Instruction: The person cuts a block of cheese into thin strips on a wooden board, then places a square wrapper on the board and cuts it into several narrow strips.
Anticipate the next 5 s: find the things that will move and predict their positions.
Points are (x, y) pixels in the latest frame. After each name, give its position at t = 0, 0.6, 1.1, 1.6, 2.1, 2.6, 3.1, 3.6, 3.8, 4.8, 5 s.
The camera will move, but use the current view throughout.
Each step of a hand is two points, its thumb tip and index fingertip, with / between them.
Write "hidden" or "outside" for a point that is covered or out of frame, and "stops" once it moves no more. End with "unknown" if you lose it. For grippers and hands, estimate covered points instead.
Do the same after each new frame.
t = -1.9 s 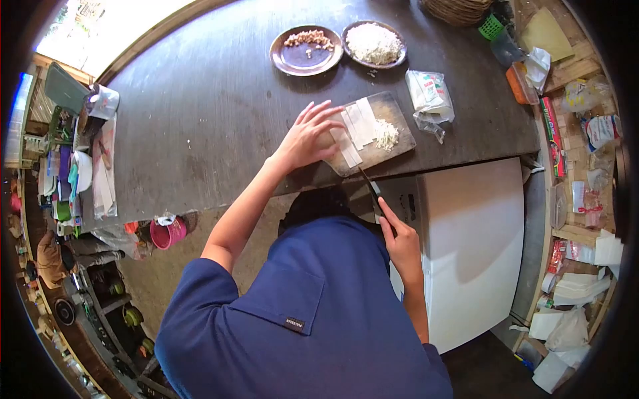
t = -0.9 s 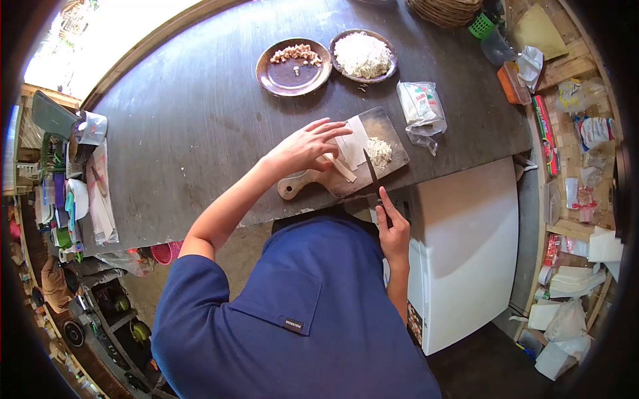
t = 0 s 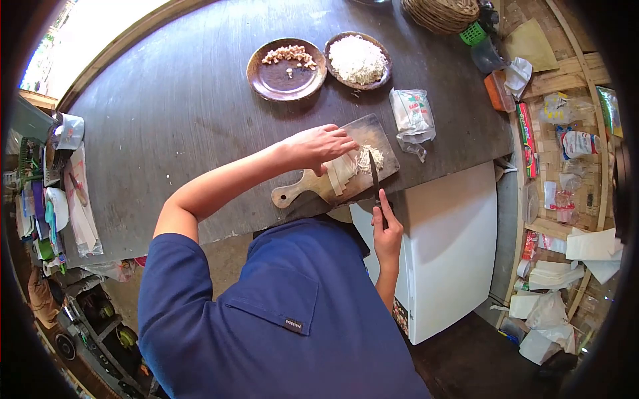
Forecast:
small kitchen knife: (376, 185) (368, 186) (358, 192) (376, 182) (371, 188) (377, 186) (373, 203) (374, 201) (366, 200) (368, 210) (366, 209)
bunch of white wrapper strips: (343, 168) (346, 168) (323, 169) (342, 133) (340, 139) (336, 140) (331, 142) stops
single white wrapper strip: hidden hidden hidden hidden hidden hidden (332, 173) (343, 180) (341, 178) (355, 180) (355, 180)
left hand: (320, 170)/(357, 147) (327, 168)/(345, 153) (313, 170)/(318, 164) (339, 143)/(344, 134) (331, 143)/(330, 135) (329, 145)/(326, 144) (321, 186)/(325, 174) (344, 184)/(349, 176) (329, 186)/(334, 172) (342, 196)/(356, 178) (341, 196)/(356, 178)
right hand: (375, 208)/(382, 189) (366, 204)/(373, 185) (363, 213)/(367, 195) (379, 204)/(383, 187) (371, 209)/(375, 193) (371, 205)/(391, 188) (369, 210)/(374, 211) (372, 206)/(368, 212) (369, 209)/(365, 217) (372, 215)/(368, 229) (371, 215)/(369, 229)

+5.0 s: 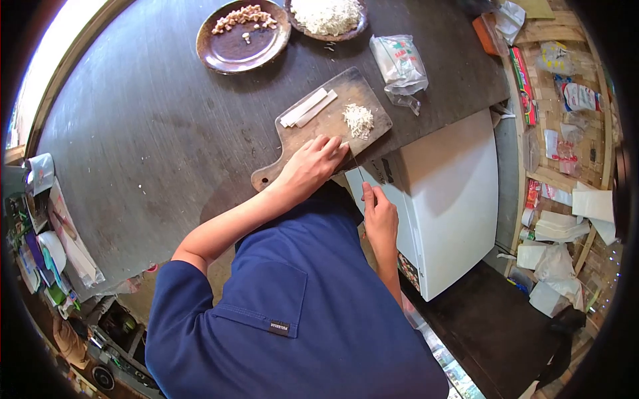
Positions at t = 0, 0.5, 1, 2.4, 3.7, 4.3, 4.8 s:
small kitchen knife: (360, 176) (357, 162) (359, 172) (355, 166) stops
right hand: (367, 183)/(366, 196) (361, 172)/(361, 186) (362, 179)/(362, 194) (359, 173)/(360, 187) stops

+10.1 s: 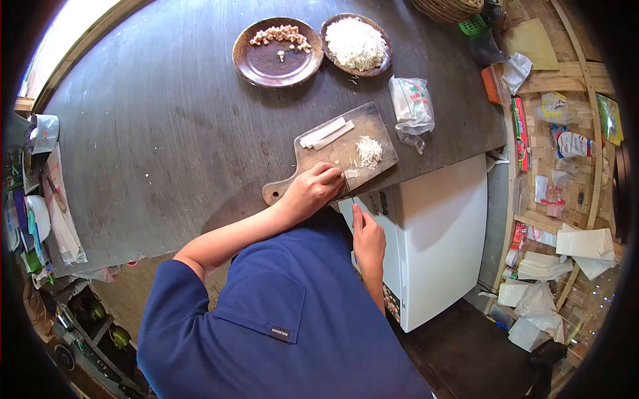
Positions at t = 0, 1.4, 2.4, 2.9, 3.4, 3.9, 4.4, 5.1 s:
small kitchen knife: (352, 198) (351, 199) (345, 189) (346, 193) (346, 196) (345, 195) (342, 189) (342, 189)

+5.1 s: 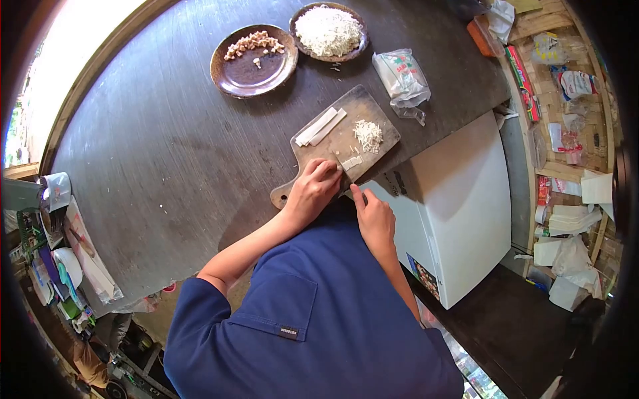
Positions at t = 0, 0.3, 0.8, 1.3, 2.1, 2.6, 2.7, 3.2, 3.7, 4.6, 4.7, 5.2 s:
small kitchen knife: (348, 179) (350, 181) (346, 178) (350, 186) (353, 189) (368, 177) (366, 181) (360, 189) (359, 186) (357, 184) (352, 175) (352, 176)
left hand: (335, 183)/(340, 172) (335, 183)/(340, 172) (334, 185)/(338, 174) (333, 184)/(338, 174) (334, 182)/(338, 173) (348, 183)/(353, 173) (345, 182)/(350, 172) (339, 184)/(347, 173) stops
right hand: (354, 188)/(364, 205) (355, 189)/(365, 206) (352, 187)/(362, 202) (354, 194)/(364, 210) (357, 199)/(365, 211) (374, 181)/(377, 202) (371, 189)/(373, 207) (366, 198)/(369, 210) (364, 193)/(368, 207) (361, 191)/(366, 206) (355, 183)/(360, 196) (355, 184)/(361, 198)

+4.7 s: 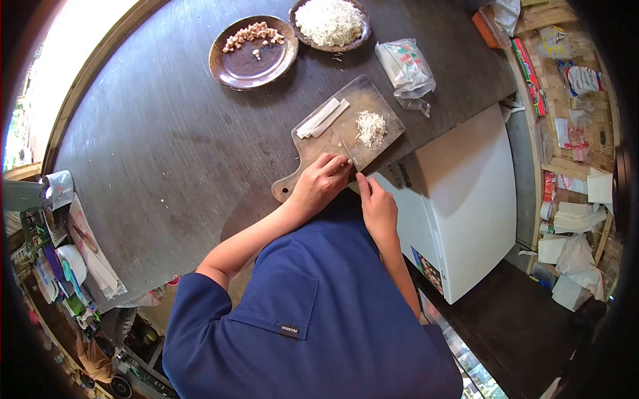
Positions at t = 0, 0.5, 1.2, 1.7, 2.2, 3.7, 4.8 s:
small kitchen knife: (355, 168) (355, 168) (363, 186) (358, 175) (358, 174) (357, 183) (354, 176)
right hand: (359, 175)/(364, 189) (358, 176)/(365, 191) (368, 194)/(372, 206) (362, 183)/(364, 198) (362, 180)/(366, 199) (363, 191)/(368, 203) (358, 181)/(363, 196)

